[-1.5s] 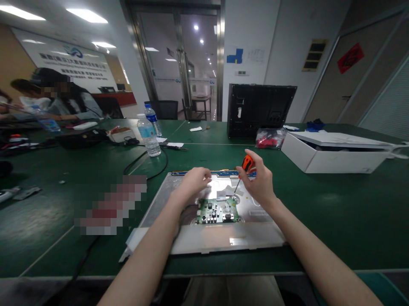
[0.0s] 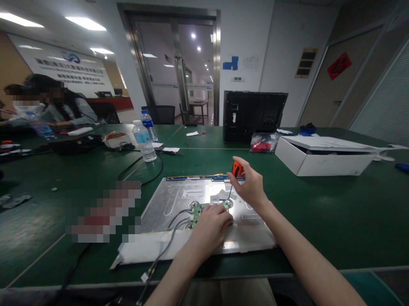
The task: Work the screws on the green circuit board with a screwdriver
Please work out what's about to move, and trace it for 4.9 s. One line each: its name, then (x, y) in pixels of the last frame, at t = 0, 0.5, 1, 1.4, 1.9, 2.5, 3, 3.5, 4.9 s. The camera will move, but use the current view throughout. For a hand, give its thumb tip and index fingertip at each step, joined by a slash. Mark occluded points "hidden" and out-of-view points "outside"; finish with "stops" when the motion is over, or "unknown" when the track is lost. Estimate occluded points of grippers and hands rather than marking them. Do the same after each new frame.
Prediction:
orange and black screwdriver: (235, 175) (235, 175) (238, 185) (235, 188) (235, 188) (234, 189) (234, 190) (234, 190) (237, 192)
left hand: (227, 220)/(232, 225) (224, 226)/(230, 221) (228, 234)/(230, 233) stops
right hand: (230, 173)/(233, 159) (230, 174)/(231, 159) (233, 184)/(235, 167) (230, 185)/(232, 170) (230, 187)/(230, 172) (229, 188)/(229, 174) (228, 189)/(229, 175) (231, 194)/(228, 176) (232, 191)/(234, 179)

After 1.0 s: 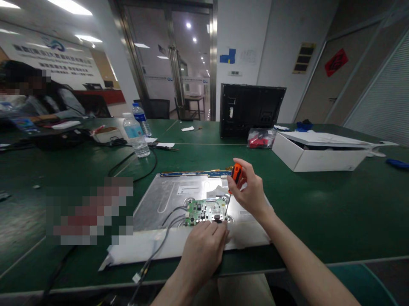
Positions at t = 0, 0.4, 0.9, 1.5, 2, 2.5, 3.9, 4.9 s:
right hand: (229, 180)/(232, 163) (227, 181)/(228, 165) (226, 183)/(227, 167) (225, 184)/(225, 169) (224, 185)/(225, 170) (227, 190)/(224, 171) (229, 187)/(231, 174) (228, 188)/(223, 171)

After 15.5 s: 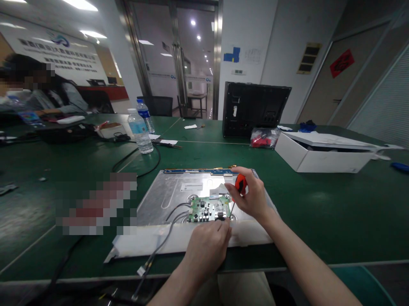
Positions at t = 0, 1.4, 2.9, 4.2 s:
right hand: (229, 185)/(230, 173) (227, 183)/(229, 166) (227, 185)/(229, 174) (234, 178)/(232, 166)

